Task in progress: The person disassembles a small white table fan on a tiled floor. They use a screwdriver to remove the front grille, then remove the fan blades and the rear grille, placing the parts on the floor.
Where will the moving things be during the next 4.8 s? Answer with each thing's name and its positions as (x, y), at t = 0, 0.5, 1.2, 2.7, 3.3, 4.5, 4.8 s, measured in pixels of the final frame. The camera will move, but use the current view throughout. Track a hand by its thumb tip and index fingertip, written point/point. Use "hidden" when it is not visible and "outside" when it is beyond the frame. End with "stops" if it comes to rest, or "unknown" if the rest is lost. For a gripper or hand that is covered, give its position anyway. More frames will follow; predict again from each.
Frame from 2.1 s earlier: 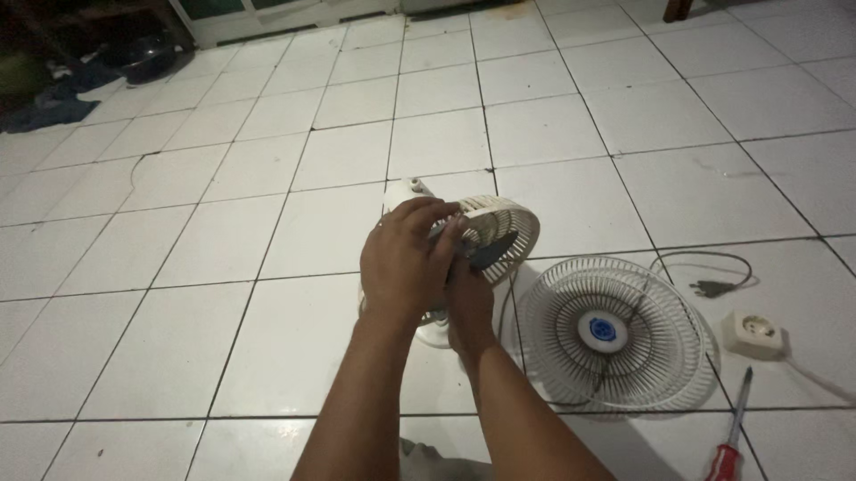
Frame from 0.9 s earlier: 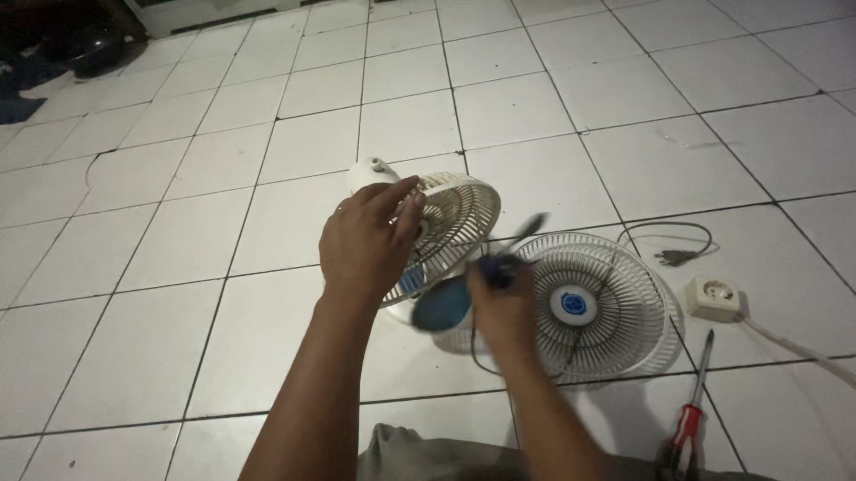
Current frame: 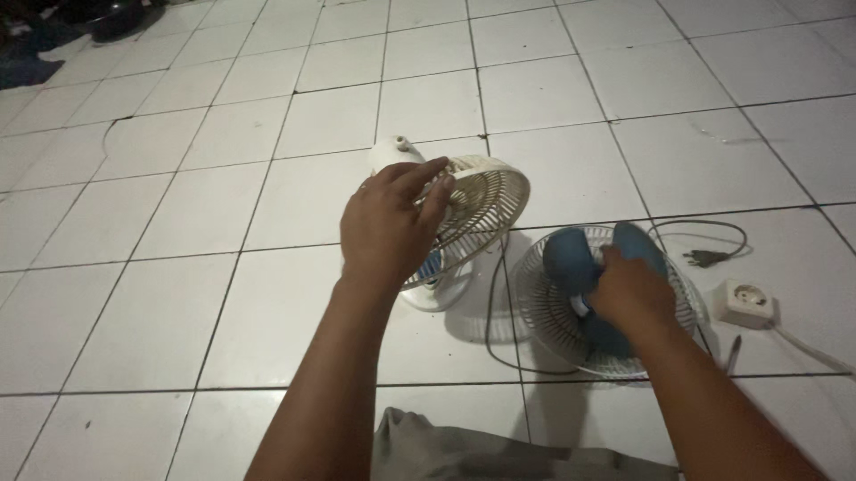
blue three-blade fan propeller: (602, 274) (598, 290) stops
white rear fan grille: (452, 214) (453, 212) (436, 218) (429, 228) stops
left hand: (448, 180)/(443, 164) (451, 180)/(446, 165) (368, 274)/(336, 264) (340, 272)/(335, 264) stops
right hand: (591, 293)/(606, 252) (583, 293)/(582, 276) (432, 252)/(443, 213) (428, 237)/(445, 223) (429, 237)/(438, 226) (426, 236)/(440, 231) (427, 248)/(442, 242)

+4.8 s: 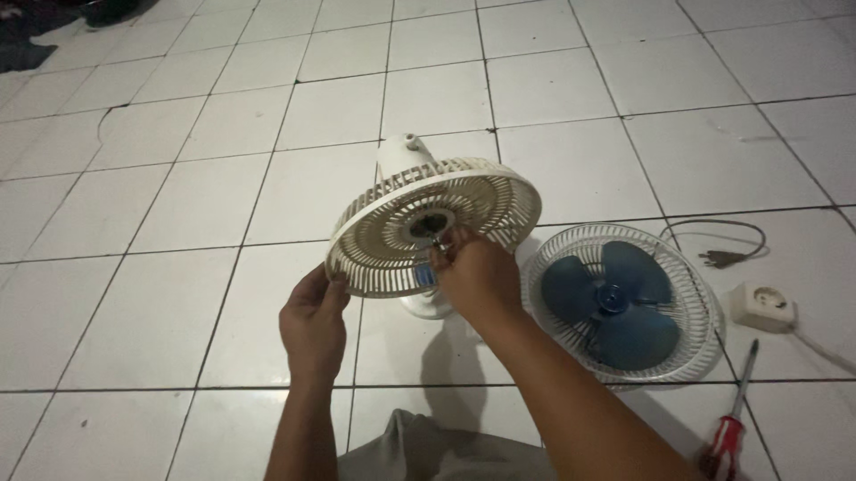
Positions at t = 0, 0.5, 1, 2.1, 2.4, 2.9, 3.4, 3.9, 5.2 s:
red-handled screwdriver: (736, 412) (736, 412) (736, 412) (736, 412) (736, 412) (736, 412) (736, 412) (736, 412) (757, 410)
left hand: (339, 277)/(335, 263) (338, 275)/(334, 265) (337, 272)/(335, 262) (333, 275)/(332, 265) (338, 271)/(331, 258) (337, 270)/(336, 263) (330, 255)/(334, 255) (331, 255)/(334, 256) (356, 273)/(335, 256)
right hand: (430, 251)/(446, 244) (444, 245)/(430, 260) (438, 238)/(427, 257) (439, 254)/(443, 262) (477, 220)/(503, 174) (505, 190)/(492, 166) (495, 171)/(484, 153) (495, 159)/(485, 142) (729, 445)/(743, 442)

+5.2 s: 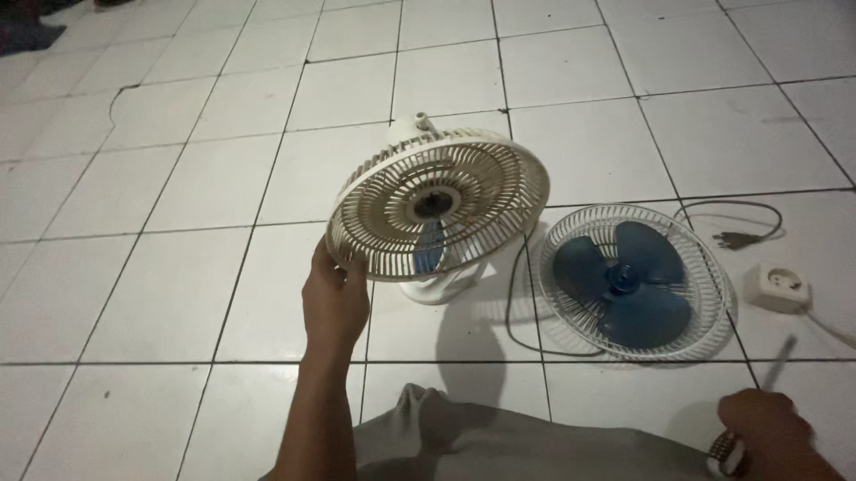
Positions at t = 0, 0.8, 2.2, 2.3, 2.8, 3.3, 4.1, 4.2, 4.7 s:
red-handled screwdriver: (762, 394) (513, 364) (505, 347) (505, 346) (493, 318) (491, 320) (496, 314) (492, 316) (487, 314)
left hand: (359, 253)/(338, 236) (486, 280)/(500, 275) (497, 351)/(485, 351) (495, 352)/(482, 352) (445, 257)/(443, 250) (452, 182)/(411, 132) (467, 131)/(411, 125) (467, 128)/(411, 123) (460, 117)/(408, 116)
right hand: (733, 429)/(747, 426) (525, 388)/(516, 354) (518, 369)/(510, 347) (508, 370)/(506, 345) (512, 347)/(517, 339) (493, 346)/(504, 334) (494, 347)/(498, 324) (490, 348)/(493, 325) (487, 345)/(484, 331)

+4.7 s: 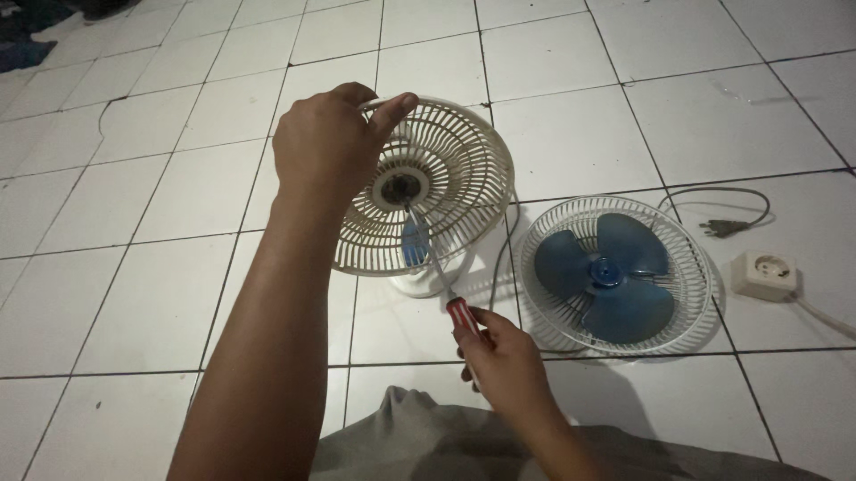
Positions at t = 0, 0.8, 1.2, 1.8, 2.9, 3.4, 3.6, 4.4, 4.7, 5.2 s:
left hand: (416, 102)/(371, 105) (438, 143)/(379, 130) (440, 135)/(379, 136) (435, 135)/(373, 135) (419, 145)/(379, 136) (421, 146)/(381, 138) (421, 147)/(377, 137) (416, 145)/(378, 138) stops
right hand: (459, 332)/(460, 319) (449, 322)/(458, 317) (458, 315)/(457, 340) (444, 331)/(440, 334) (451, 325)/(443, 330) (430, 317)/(432, 327) (443, 296)/(421, 317) (433, 284)/(413, 289) (417, 301)/(430, 288) (438, 283)/(421, 286)

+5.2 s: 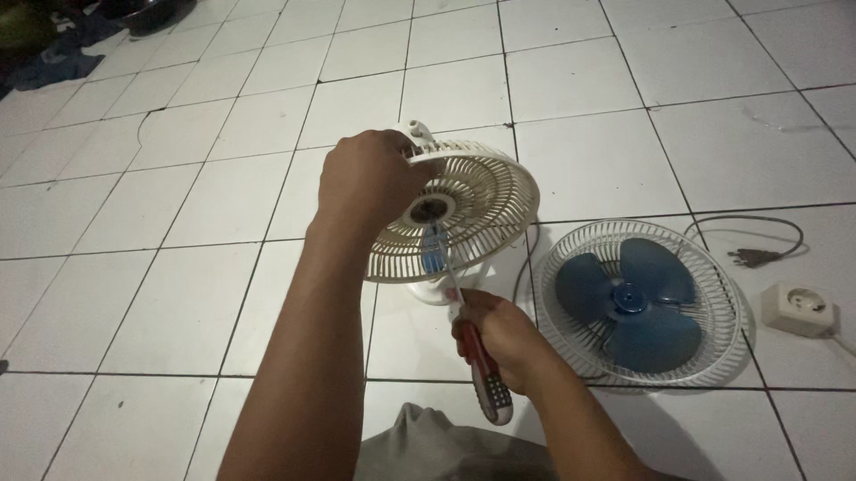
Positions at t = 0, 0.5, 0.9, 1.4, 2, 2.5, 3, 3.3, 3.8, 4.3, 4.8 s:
red-handled screwdriver: (463, 322) (464, 322) (463, 318) (463, 307) (459, 314) (456, 314) (458, 312) (463, 318) (468, 324) (511, 358) (721, 364)
left hand: (443, 170)/(411, 164) (443, 254)/(422, 264) (455, 257)/(464, 275) (457, 254)/(458, 263) (451, 258)/(457, 256) (445, 255)/(451, 249) (440, 246)/(445, 238) (441, 224)/(444, 221) (443, 222)/(447, 224) (454, 257)/(463, 261) (540, 332)/(536, 334)
right hand: (461, 300)/(443, 302) (455, 305)/(460, 291) (462, 321)/(468, 294) (474, 366)/(475, 360) (480, 364)/(473, 360) (484, 371)/(471, 356) (465, 375)/(463, 356) (460, 396)/(469, 354) (465, 401)/(481, 364) (538, 426)/(540, 394) (699, 415)/(726, 420)

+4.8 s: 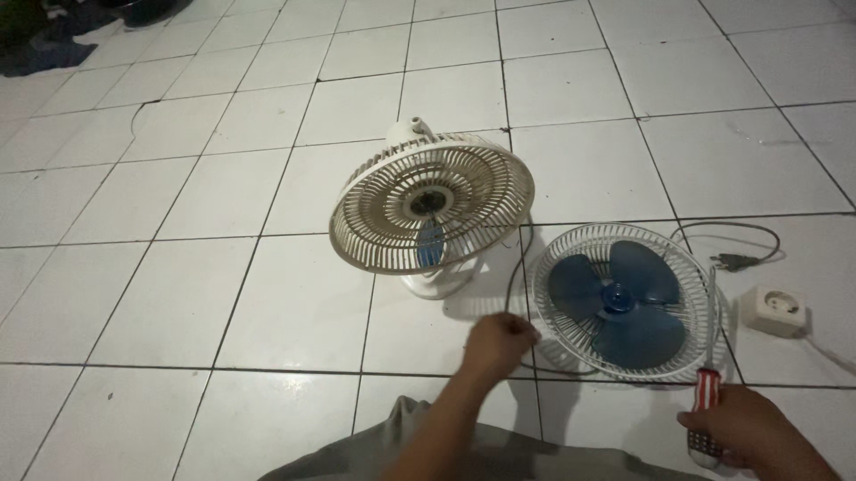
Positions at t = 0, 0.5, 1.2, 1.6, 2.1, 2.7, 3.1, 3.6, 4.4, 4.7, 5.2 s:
red-handled screwdriver: (708, 369) (628, 412) (626, 425) (626, 420) (626, 414) (626, 404) stops
white rear fan grille: (431, 204) (431, 204) (431, 204) (431, 204) (431, 204) (436, 204) (442, 210) (450, 206) (455, 222) (451, 221) (460, 233)
left hand: (536, 335)/(531, 336) (511, 371)/(504, 365) (390, 329)/(390, 326) (345, 344)/(331, 335) (381, 207)/(332, 188) (387, 178)/(383, 157) (384, 176)/(384, 158) (410, 191)/(393, 177) (437, 170)/(427, 192) (437, 173)/(424, 195) (432, 177)/(417, 197)
right hand: (685, 419)/(710, 423) (669, 448)/(668, 438) (639, 430)/(653, 416) (547, 398)/(556, 374) (473, 183)/(486, 185) (461, 152)/(438, 132) (465, 153)/(436, 133) (493, 256)/(484, 255) (477, 277)/(481, 265) (480, 282)/(482, 267) (496, 283)/(491, 264)

